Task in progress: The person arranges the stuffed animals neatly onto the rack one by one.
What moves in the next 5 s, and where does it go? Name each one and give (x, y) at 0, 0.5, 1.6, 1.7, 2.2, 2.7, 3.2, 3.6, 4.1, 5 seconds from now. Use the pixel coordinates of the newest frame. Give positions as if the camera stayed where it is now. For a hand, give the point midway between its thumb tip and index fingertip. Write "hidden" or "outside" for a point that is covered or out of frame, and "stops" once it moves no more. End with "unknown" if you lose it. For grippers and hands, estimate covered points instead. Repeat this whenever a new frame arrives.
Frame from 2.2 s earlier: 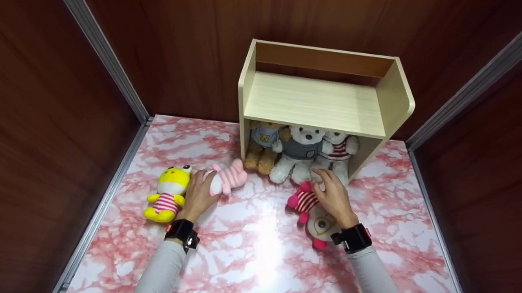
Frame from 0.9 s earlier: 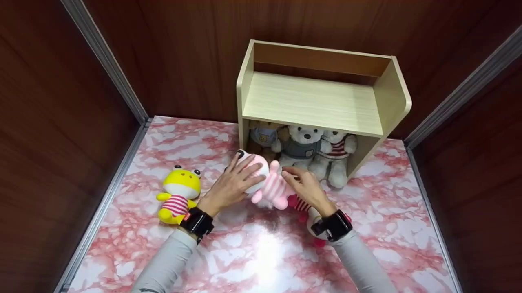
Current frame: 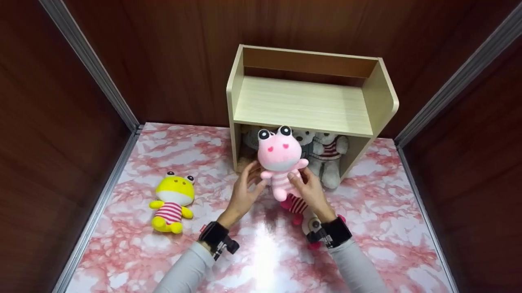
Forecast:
pink frog plush: (281, 163) (290, 163) (356, 82) (357, 80) (355, 74) stops
yellow frog plush: (173, 202) (173, 202) (173, 202) (173, 202) (173, 202) (173, 202) (173, 202) (173, 202) (179, 199) (201, 176)
left hand: (263, 168) (275, 162) (240, 169) (239, 170) (239, 172) (241, 176) (227, 172) (194, 167) (179, 179) (199, 160)
right hand: (294, 169) (296, 172) (358, 91) (359, 88) (362, 84) (360, 82) (365, 90) (365, 117) (358, 151) (344, 157)

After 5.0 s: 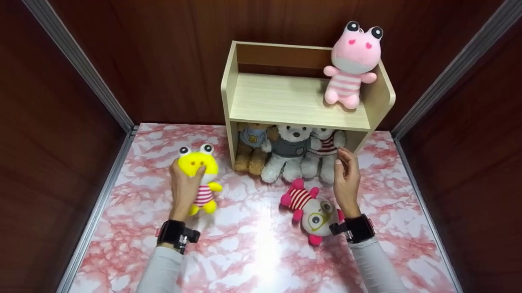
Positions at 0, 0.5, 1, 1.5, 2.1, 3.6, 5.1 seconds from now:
yellow frog plush: (198, 177) (228, 170) (251, 164) (262, 163) (273, 164) (305, 109) (303, 65)
left hand: (196, 160) (225, 154) (248, 148) (260, 147) (258, 145) (229, 159) (230, 165)
right hand: (342, 153) (316, 161) (284, 169) (273, 169) (281, 168) (312, 117) (315, 71)

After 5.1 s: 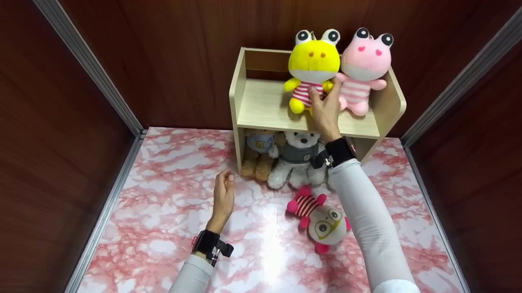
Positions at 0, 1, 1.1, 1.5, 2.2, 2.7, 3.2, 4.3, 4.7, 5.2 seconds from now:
pink and white panda plush with glasses: (320, 219) (320, 219) (320, 219) (320, 219) (320, 219) (321, 218) (320, 220) (301, 207) (294, 192) (286, 175)
left hand: (237, 171) (252, 183) (252, 183) (255, 184) (260, 185) (260, 188) (265, 189) (287, 188) (277, 186) (267, 182)
right hand: (324, 78) (333, 80) (333, 85) (337, 119) (321, 176) (319, 201) (317, 202) (299, 190) (307, 180) (330, 168)

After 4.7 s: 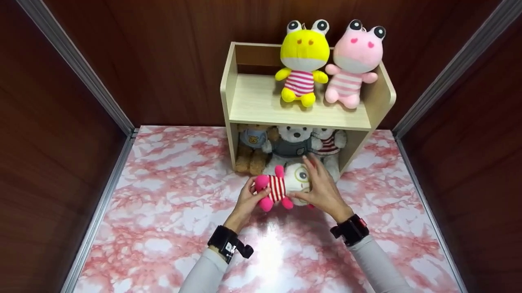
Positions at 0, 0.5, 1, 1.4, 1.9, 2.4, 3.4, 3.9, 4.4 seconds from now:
pink and white panda plush with glasses: (288, 186) (279, 169) (285, 164) (288, 163) (283, 162) (280, 159) (273, 96) (262, 65) (259, 57)
left hand: (271, 181) (261, 177) (267, 176) (269, 174) (275, 161) (273, 157) (266, 100) (256, 73) (250, 58)
right hand: (301, 173) (323, 161) (308, 157) (308, 154) (301, 153) (300, 149) (312, 157) (310, 162) (310, 165)

